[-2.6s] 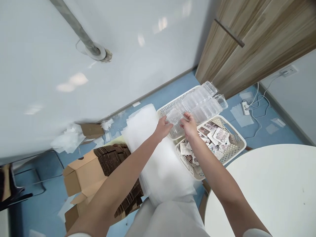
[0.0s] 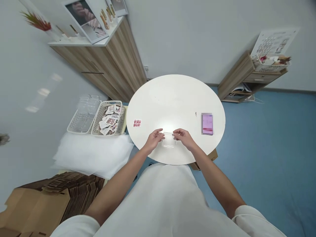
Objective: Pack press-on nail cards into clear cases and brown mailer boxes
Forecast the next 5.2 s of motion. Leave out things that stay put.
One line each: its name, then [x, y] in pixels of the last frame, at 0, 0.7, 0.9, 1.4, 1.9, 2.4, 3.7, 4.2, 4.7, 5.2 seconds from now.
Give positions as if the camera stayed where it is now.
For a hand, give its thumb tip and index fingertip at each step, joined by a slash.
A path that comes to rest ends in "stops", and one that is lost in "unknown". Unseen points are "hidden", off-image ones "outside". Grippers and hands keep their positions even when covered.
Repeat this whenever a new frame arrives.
clear plastic hinged case: [168, 140] [177, 132] [176, 135] [173, 139] [171, 140] [172, 137] [173, 133] stops
left hand: [163, 135]/[164, 131] [174, 135]/[173, 133] [175, 145]/[171, 128] [171, 148]/[170, 130] [169, 150]/[168, 133] [170, 150]/[167, 135] [171, 146]/[169, 136] [136, 131]/[137, 125] [136, 129]/[136, 121] [139, 132]/[139, 122]
right hand: [174, 135]/[173, 134] [183, 130]/[183, 128] [181, 132]/[181, 130] [175, 147]/[177, 137] [176, 138]/[177, 135] [174, 146]/[178, 138] [177, 143]/[178, 136] [152, 137]/[151, 129] [142, 129]/[144, 122] [146, 132]/[147, 122]

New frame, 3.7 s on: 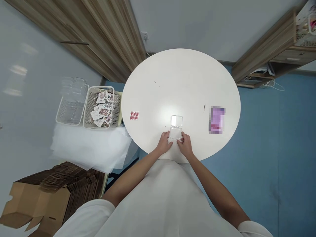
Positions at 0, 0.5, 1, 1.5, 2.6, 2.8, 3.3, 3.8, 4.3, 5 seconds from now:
clear plastic hinged case: [176, 128] [176, 127] [176, 127] [176, 127] [176, 127] [176, 128] [168, 138] [161, 144] [160, 151] [169, 148]
card of pink-red press-on nails: [134, 116] [134, 116] [136, 117] [140, 120] [176, 133] [176, 134] [167, 144] [159, 150] [159, 153] [169, 148]
left hand: [173, 143]/[171, 131] [134, 125]/[134, 117] [134, 122]/[133, 112] [137, 126]/[137, 115] [172, 139]/[173, 127] [172, 139]/[170, 127] [163, 142]/[165, 138] [154, 147]/[157, 141] [155, 147]/[158, 142] [164, 149]/[168, 146]
right hand: [179, 141]/[182, 131] [152, 132]/[150, 123] [141, 121]/[143, 113] [145, 126]/[146, 114] [180, 139]/[180, 127] [179, 141]/[182, 127] [176, 143]/[179, 135] [168, 145]/[169, 138] [173, 150]/[170, 144] [177, 153]/[180, 144]

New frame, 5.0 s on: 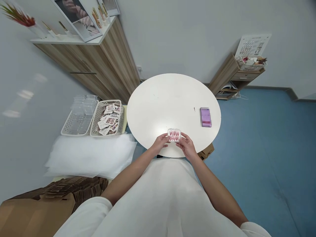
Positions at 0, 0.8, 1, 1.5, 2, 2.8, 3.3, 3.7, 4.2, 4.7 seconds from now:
clear plastic hinged case: [174, 136] [166, 136] [156, 133] [135, 120] stops
card of pink-red press-on nails: [174, 136] [166, 137] [157, 133] [135, 120] stops
left hand: [170, 137]/[172, 136] [165, 140]/[165, 140] [155, 138]/[153, 132] [133, 127]/[131, 119] [134, 127]/[131, 118] [133, 144]/[129, 138] [120, 159]/[116, 155] [112, 171]/[108, 166] [104, 162]/[101, 156] [101, 151]/[102, 150]
right hand: [181, 139]/[181, 134] [171, 139]/[174, 134] [160, 135]/[163, 132] [137, 124]/[141, 118] [135, 125]/[141, 116] [140, 134]/[147, 124] [133, 143]/[135, 135] [116, 163]/[116, 157] [108, 154]/[105, 148] [106, 152]/[100, 149]

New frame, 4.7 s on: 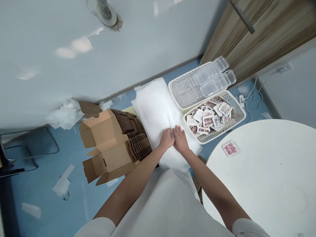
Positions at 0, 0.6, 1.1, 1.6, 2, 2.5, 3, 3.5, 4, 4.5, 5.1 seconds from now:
clear plastic hinged case: [231, 149] [231, 149] [231, 149] [231, 149] [231, 149] [231, 149] [231, 149] [231, 149] [231, 149] [230, 149] [247, 197]
card of pink-red press-on nails: [231, 149] [231, 149] [231, 149] [231, 149] [231, 149] [231, 149] [231, 149] [231, 149] [231, 149] [229, 149] [246, 197]
white foam wrapping sheet: [169, 135] [168, 132] [169, 132] [170, 140] [185, 158] [238, 192] [236, 193] [226, 194] stops
left hand: [174, 134]/[173, 130] [166, 128]/[168, 131] [163, 132]/[166, 134] [166, 144]/[169, 145] [174, 158]/[168, 147] [220, 185]/[222, 176] [230, 194]/[236, 188] [231, 201]/[238, 193] [230, 200]/[239, 192] [225, 150]/[224, 142] [238, 197]/[241, 193]
right hand: [174, 138]/[173, 128] [174, 133]/[173, 126] [169, 131]/[176, 123] [175, 142]/[178, 134] [208, 178]/[214, 174] outside/[262, 235] [249, 225]/[256, 219] [245, 217]/[254, 212] [250, 219]/[263, 218] [226, 162]/[232, 155] [237, 211]/[246, 204]

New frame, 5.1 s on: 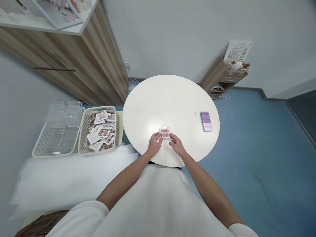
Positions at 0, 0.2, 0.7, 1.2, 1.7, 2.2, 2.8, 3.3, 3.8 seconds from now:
clear plastic hinged case: [164, 132] [174, 138] [178, 145] [175, 145] [176, 146] [176, 147] [177, 146] hidden hidden
card of pink-red press-on nails: [164, 133] [174, 138] [178, 146] [175, 147] [176, 146] [176, 147] [177, 146] hidden hidden
white foam wrapping sheet: [173, 144] [173, 144] [173, 144] [172, 143] [170, 144] [172, 143] [171, 140] [172, 135] [172, 136]
left hand: [161, 139]/[162, 134] [171, 143]/[172, 139] [174, 153]/[176, 147] [172, 159]/[172, 147] [167, 156]/[170, 145] [174, 152]/[176, 148] [168, 143]/[167, 138] [173, 147]/[175, 144] [172, 137]/[172, 137]
right hand: [170, 143]/[169, 135] [180, 147]/[178, 140] [186, 152]/[182, 147] [179, 153]/[176, 149] [179, 152]/[178, 150] [179, 159]/[177, 154] [181, 150]/[177, 151] [180, 147]/[175, 145] [181, 139]/[176, 136]

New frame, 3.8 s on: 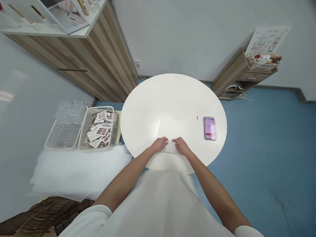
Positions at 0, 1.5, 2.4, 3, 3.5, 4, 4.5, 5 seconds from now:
white foam wrapping sheet: [170, 140] [170, 146] [169, 145] [171, 143] [168, 144] [166, 142] [161, 141] [162, 142]
left hand: [167, 143]/[168, 142] [167, 158]/[167, 157] [157, 146]/[156, 141] [166, 163]/[171, 152] [169, 163]/[172, 150] [163, 162]/[163, 151] [156, 153]/[155, 151] [162, 159]/[163, 158]
right hand: [177, 145]/[172, 141] [175, 158]/[173, 154] [183, 150]/[186, 142] [179, 150]/[183, 148] [173, 150]/[172, 147] [172, 153]/[170, 147] [167, 154]/[165, 147] [166, 151]/[166, 146]

